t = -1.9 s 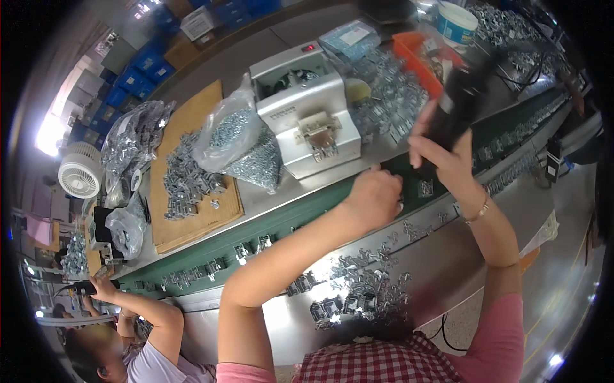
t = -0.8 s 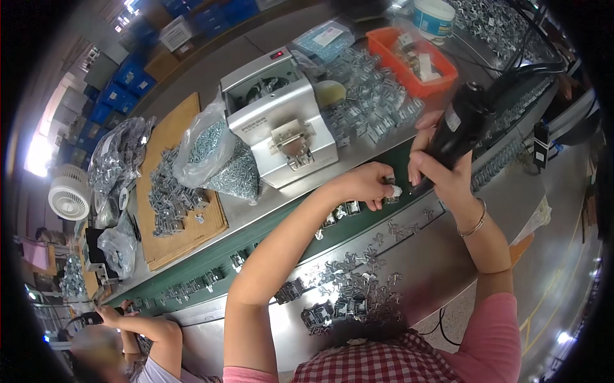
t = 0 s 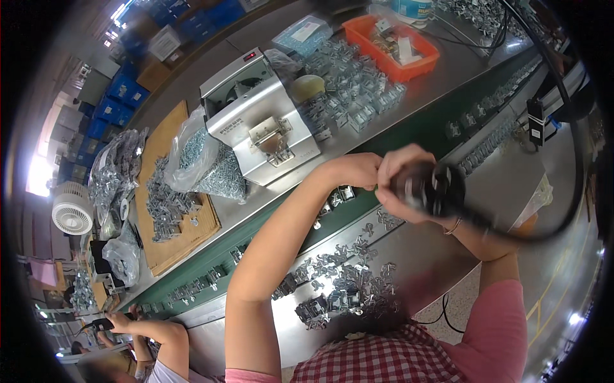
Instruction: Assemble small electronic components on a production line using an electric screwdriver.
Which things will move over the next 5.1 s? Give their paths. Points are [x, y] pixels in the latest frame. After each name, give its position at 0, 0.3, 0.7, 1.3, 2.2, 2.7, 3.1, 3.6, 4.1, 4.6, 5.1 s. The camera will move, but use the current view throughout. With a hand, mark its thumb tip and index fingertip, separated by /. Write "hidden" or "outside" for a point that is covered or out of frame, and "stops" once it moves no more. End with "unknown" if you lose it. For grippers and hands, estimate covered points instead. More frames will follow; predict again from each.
black electric screwdriver: [427, 189] [469, 116] [395, 61] [433, 66] [448, 120] [432, 134] [443, 165] [424, 113] [420, 100] [429, 126] [466, 106]
small metal bracket assembly: hidden hidden hidden [395, 177] [392, 183] [385, 185] [384, 182] [382, 177] [383, 173] hidden hidden
left hand: [382, 180]/[385, 184] [365, 189]/[354, 165] [363, 200]/[364, 183] [392, 192]/[389, 182] [386, 183]/[380, 190] [380, 185]/[385, 186] [388, 177]/[389, 178] [375, 173]/[372, 177] [377, 168]/[369, 173] [381, 166]/[376, 173] [401, 175]/[388, 180]
right hand: [380, 187]/[393, 167] [409, 139]/[425, 116] [332, 106]/[335, 76] [385, 104]/[381, 61] [399, 151]/[404, 115] [385, 165]/[394, 138] [390, 171]/[401, 148] [382, 141]/[389, 110] [384, 127]/[391, 101] [384, 147]/[397, 127] [425, 129]/[433, 103]

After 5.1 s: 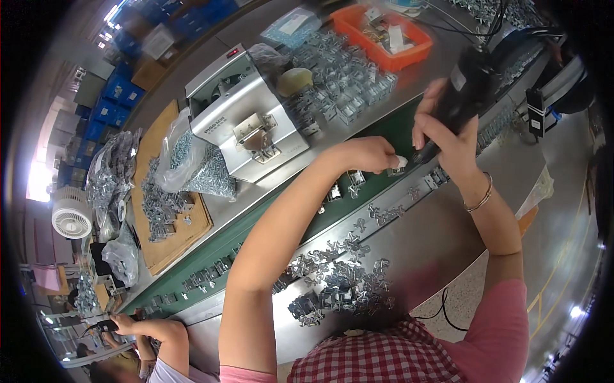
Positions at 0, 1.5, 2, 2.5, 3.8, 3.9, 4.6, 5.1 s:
black electric screwdriver: [462, 96] [454, 178] [467, 108] [461, 105] [464, 107] [468, 110] [506, 116] [485, 108]
small metal bracket assembly: [395, 168] hidden [398, 165] [399, 164] [403, 159] [405, 159] [411, 151] hidden
small metal bracket assembly: hidden [369, 171] [369, 171] [369, 171] [369, 171] [369, 171] [369, 171] [408, 147]
left hand: [398, 165]/[385, 170] [396, 156]/[395, 160] [398, 161]/[389, 166] [397, 158]/[393, 164] [403, 153]/[398, 159] [405, 153]/[400, 159] [365, 177]/[355, 141] [392, 164]/[401, 131]
right hand: [421, 119]/[428, 93] [397, 166]/[413, 147] [418, 129]/[426, 96] [409, 132]/[420, 105] [414, 126]/[429, 103] [414, 129]/[430, 107] [466, 117]/[476, 91] [443, 115]/[455, 92]

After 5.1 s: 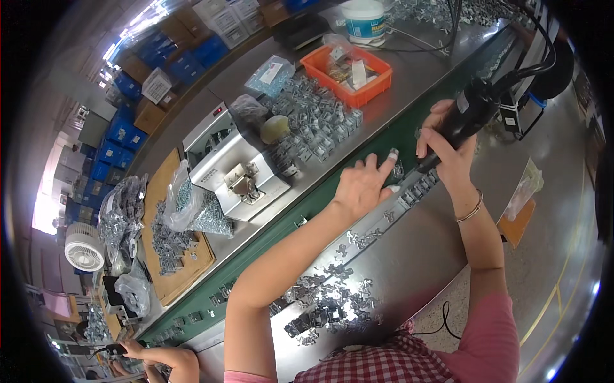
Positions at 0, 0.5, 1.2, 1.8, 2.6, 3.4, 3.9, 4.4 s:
black electric screwdriver: [464, 117] [482, 130] [500, 131] [437, 109] [434, 98] [448, 93] [436, 52] [421, 54]
small metal bracket assembly: hidden hidden [318, 218] hidden hidden [344, 236] [383, 156] [389, 162]
left hand: [387, 189]/[391, 156] [394, 138]/[401, 119] [388, 113]/[384, 86] [368, 205]/[373, 186] [328, 244]/[326, 233] [348, 250]/[341, 241] [389, 169]/[381, 160] [394, 174]/[383, 170]
right hand: [425, 133]/[433, 108] [439, 139]/[450, 111] [460, 141]/[465, 113] [408, 133]/[408, 108] [404, 120]/[402, 96] [416, 120]/[414, 91] [395, 61]/[393, 39] [386, 79]/[379, 50]

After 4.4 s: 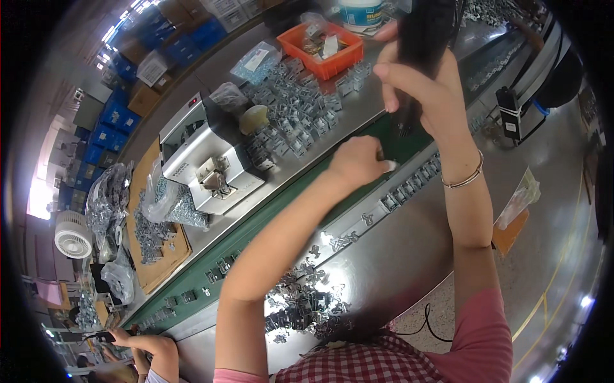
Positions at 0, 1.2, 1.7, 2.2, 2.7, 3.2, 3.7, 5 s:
black electric screwdriver: [422, 46] [457, 65] [314, 65] [287, 83] [371, 110] [376, 125] [392, 216] [384, 82]
small metal bracket assembly: hidden [319, 216] [352, 200] [362, 191] [364, 199] [359, 204] hidden [382, 183]
left hand: [387, 167]/[375, 163] [397, 260]/[392, 259] [353, 215]/[342, 195] [348, 215]/[344, 205] [363, 199]/[359, 199] [348, 203]/[359, 202] [353, 193]/[354, 197] [370, 195]/[369, 193]
right hand: [381, 70]/[377, 40] [429, 85]/[419, 52] [274, 113]/[274, 83] [264, 127]/[250, 80] [343, 159]/[332, 116] [338, 177]/[334, 141] [340, 224]/[334, 215] [338, 131]/[331, 67]

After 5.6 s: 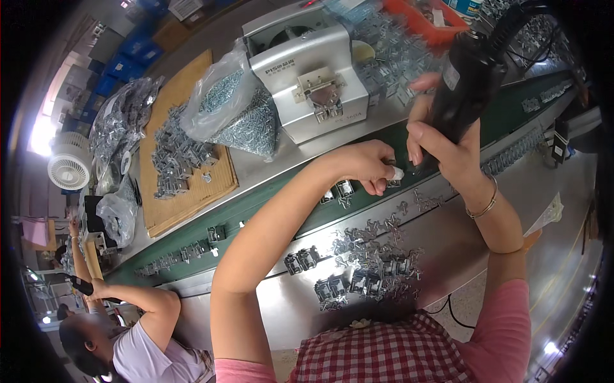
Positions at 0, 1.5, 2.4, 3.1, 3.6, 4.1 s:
black electric screwdriver: [459, 93] [458, 148] [315, 10] [476, 86] [466, 98] [458, 108]
left hand: [395, 174]/[389, 179] [387, 167]/[386, 170] [375, 192]/[379, 181] [399, 174]/[390, 174] [395, 169]/[388, 171] [388, 169]/[388, 173]
right hand: [413, 126]/[413, 80] [397, 162]/[413, 136] [290, 56]/[298, 25] [423, 117]/[428, 77] [415, 132]/[418, 93] [407, 137]/[416, 100]

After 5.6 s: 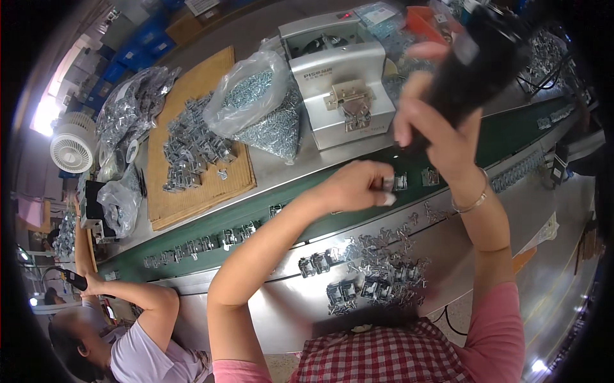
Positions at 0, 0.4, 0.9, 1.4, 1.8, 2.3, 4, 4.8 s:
black electric screwdriver: [465, 79] [474, 108] [463, 142] [443, 132] [465, 224] [463, 66] [431, 126] [432, 227]
small metal bracket assembly: [397, 182] [384, 190] [383, 193] [386, 190] [392, 185] [406, 184] hidden hidden
left hand: [386, 201]/[383, 190] [389, 189]/[382, 189] [383, 188]/[379, 195] [382, 184]/[386, 191] [386, 179]/[378, 165] [346, 206]/[349, 189] [372, 187]/[372, 191] [378, 179]/[375, 174]
right hand: [407, 102]/[410, 49] [424, 138]/[428, 95] [398, 171]/[413, 131] [394, 162]/[406, 132] [401, 209]/[423, 186] [384, 72]/[400, 42] [376, 164]/[387, 126] [381, 211]/[394, 196]

